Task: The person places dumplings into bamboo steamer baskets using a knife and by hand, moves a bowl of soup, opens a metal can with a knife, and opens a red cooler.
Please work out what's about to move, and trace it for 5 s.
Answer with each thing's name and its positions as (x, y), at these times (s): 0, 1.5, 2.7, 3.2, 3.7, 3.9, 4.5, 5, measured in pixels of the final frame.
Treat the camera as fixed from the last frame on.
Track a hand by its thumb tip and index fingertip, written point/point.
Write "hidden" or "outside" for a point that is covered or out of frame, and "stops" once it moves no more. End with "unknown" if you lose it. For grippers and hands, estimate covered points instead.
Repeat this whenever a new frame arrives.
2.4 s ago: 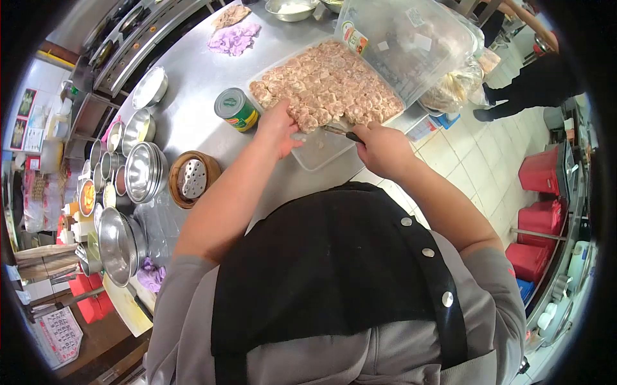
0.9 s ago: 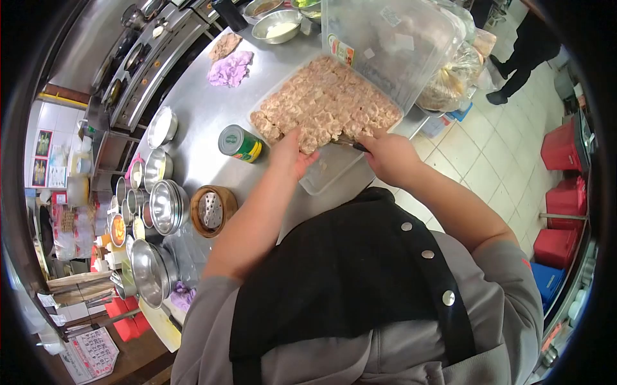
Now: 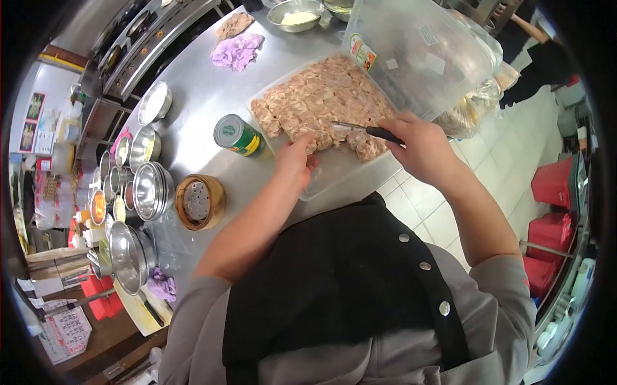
small black-handled knife: (368, 130) (351, 135) hidden (326, 112) (325, 114) (324, 111) (321, 97) (313, 106)
left hand: (309, 133)/(305, 136) (315, 153)/(305, 128) (315, 154)/(307, 132) (314, 154)/(308, 139) (309, 157)/(305, 141) (322, 155)/(313, 136) (320, 151)/(302, 127) (319, 149)/(295, 125)
right hand: (392, 144)/(384, 126) (375, 132)/(374, 132) (318, 123)/(316, 111) (329, 103)/(324, 93) (330, 99)/(322, 90) (321, 107)/(310, 100) (338, 85)/(338, 79) (324, 88)/(326, 82)

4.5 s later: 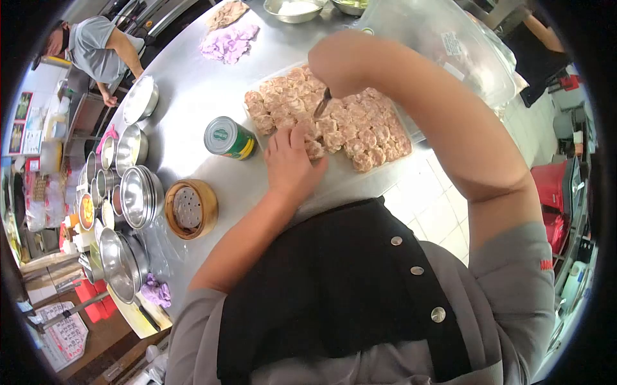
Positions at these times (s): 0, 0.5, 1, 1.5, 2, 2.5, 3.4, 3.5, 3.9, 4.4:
small black-handled knife: (325, 99) (317, 109) (322, 127) (326, 143) (326, 154) (324, 150) (342, 108) (344, 109) (352, 111) (352, 111)
pork dumpling: hidden hidden hidden (292, 152) (293, 155) (292, 160) (298, 182) (298, 181) (287, 187) (257, 227)
pork dumpling: (314, 148) (314, 148) (309, 155) (307, 159) (300, 166) (293, 174) (310, 184) (311, 182) (309, 171) (280, 206)
left hand: (321, 157)/(302, 131) (320, 155)/(294, 128) (315, 162)/(293, 130) (314, 172)/(284, 138) (310, 174)/(286, 138) (297, 184)/(288, 140) (298, 196)/(299, 171) (296, 195)/(298, 173) (295, 200)/(294, 176) (270, 235)/(264, 211)
right hand: (346, 89)/(345, 81) (331, 92)/(334, 85) (339, 123)/(340, 109) (346, 146)/(347, 138) (348, 163)/(348, 152) (345, 161)/(346, 150) (362, 126)/(365, 112) (361, 123)/(361, 103) (315, 199)/(294, 170) (276, 238)/(257, 214)

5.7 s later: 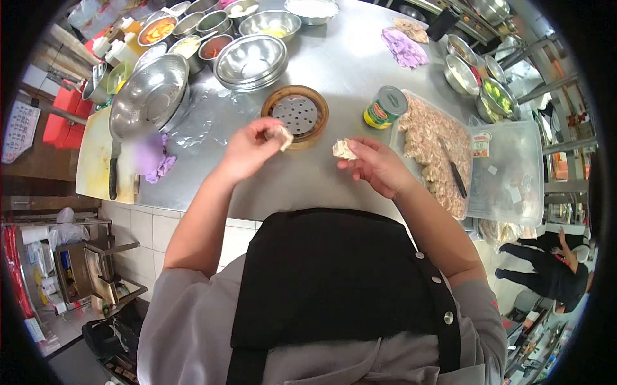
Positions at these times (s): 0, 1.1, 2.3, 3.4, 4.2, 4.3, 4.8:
small black-handled knife: (453, 167) hidden hidden (451, 163) (513, 147) (508, 143) (543, 159)
clear plastic tray of dumplings: (431, 157) (431, 157) (431, 157) (426, 165) (427, 167) (426, 167) (414, 162)
clear plastic lid with label: (505, 173) (505, 173) (505, 173) (505, 173) (510, 164) stops
pork dumpling: (282, 138) (284, 114) stops
pork dumpling: (344, 149) (312, 109) (307, 108) stops
left hand: (281, 142)/(284, 129) (282, 126)/(273, 109) (281, 129)/(276, 107) (399, 188)/(387, 198) (396, 134)/(376, 111) (404, 143)/(382, 115) (381, 153)/(362, 123)
right hand: (351, 140)/(342, 144) (316, 115)/(308, 97) (311, 117)/(305, 99) (461, 189)/(464, 179) (507, 161)/(508, 164) (504, 158)/(502, 162) (536, 174)/(545, 168)

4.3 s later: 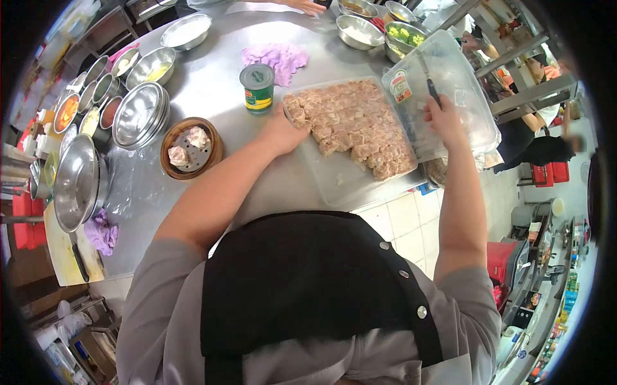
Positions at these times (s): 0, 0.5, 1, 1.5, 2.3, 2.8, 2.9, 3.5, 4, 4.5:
small black-handled knife: (429, 80) (474, 82) (351, 123) (308, 142) (318, 157) (326, 157) (336, 159) (345, 158) (340, 159) (338, 159)
clear plastic tray of dumplings: (349, 139) (333, 140) (330, 143) (326, 143) (331, 141) stops
clear plastic lid with label: (440, 98) (435, 98) (429, 107) stops
pork dumpling: hidden hidden hidden (284, 142) (284, 142) (279, 135) (278, 133) (272, 124) (154, 131) (163, 129)
left hand: (307, 129)/(278, 108) (285, 149)/(260, 126) (279, 147)/(257, 125) (275, 140)/(264, 123) (274, 145)/(256, 120) (289, 146)/(286, 128) (289, 142)/(286, 127) (276, 117)/(274, 113) (150, 128)/(159, 121) (166, 127)/(171, 114)
right hand: (428, 97)/(429, 102) (470, 101)/(480, 90) (370, 137)/(364, 124) (322, 146)/(329, 140) (328, 168)/(327, 158) (338, 167)/(337, 162) (350, 171)/(349, 165) (357, 171)/(355, 164) stops

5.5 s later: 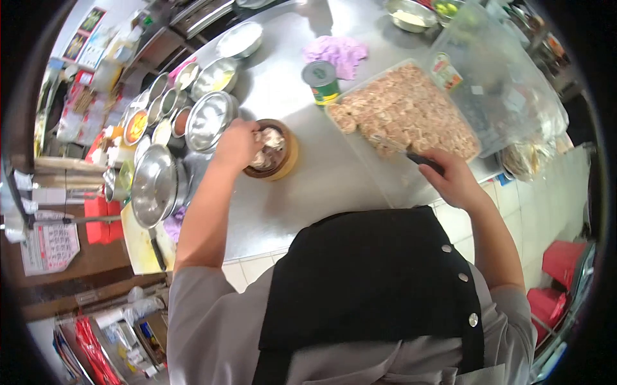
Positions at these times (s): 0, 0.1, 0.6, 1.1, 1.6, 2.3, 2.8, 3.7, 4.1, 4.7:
small black-handled knife: (407, 154) (401, 146) (375, 138) (372, 137) (370, 133) (407, 130) (407, 140) (430, 143) (486, 121) (501, 168)
green and yellow metal can: (321, 83) (321, 83) (321, 83) (321, 83) (321, 83) (321, 83) (321, 83) (321, 83) (321, 83) (311, 64)
pork dumpling: (346, 123) (346, 123) (347, 122) (345, 118) (344, 113) (309, 105) (230, 140) (273, 155) stops
left hand: (259, 144)/(255, 129) (265, 137)/(260, 120) (345, 129)/(336, 110) (343, 127)/(342, 105) (343, 124)/(344, 102) (310, 99)/(315, 92) (221, 144)/(228, 128) (269, 162)/(267, 148) (335, 117)/(323, 118) (326, 67)/(291, 46)
right hand: (423, 170)/(423, 159) (418, 160)/(418, 152) (394, 155)/(393, 154) (384, 152)/(388, 151) (380, 149)/(385, 145) (422, 146)/(422, 140) (421, 154)/(421, 147) (445, 165)/(447, 156) (485, 148)/(491, 145) (496, 194)/(500, 196)

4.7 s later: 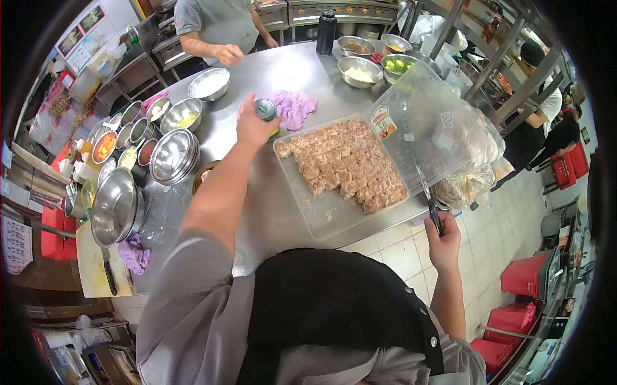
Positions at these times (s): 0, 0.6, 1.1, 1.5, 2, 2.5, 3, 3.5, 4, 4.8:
small black-handled knife: (429, 197) (401, 197) (358, 197) (343, 222) (243, 268) (106, 253) (60, 209) hidden hidden hidden
green and yellow metal can: (266, 115) (278, 180) (270, 189) stops
left hand: (278, 118)/(252, 97) (289, 187)/(275, 154) (215, 216)/(213, 213) (206, 235)/(207, 226) (190, 311)/(186, 302) (120, 300)/(118, 293) (97, 310)/(98, 308) (79, 298)/(79, 295) (29, 245)/(24, 238) unknown
right hand: (426, 220)/(430, 221) (400, 213)/(403, 212) (361, 218)/(362, 216) (345, 248)/(347, 247) (257, 283)/(252, 270) (116, 261)/(107, 251) (61, 211)/(60, 201) (56, 241)/(51, 233) (133, 276)/(136, 276) (161, 273)/(165, 276)

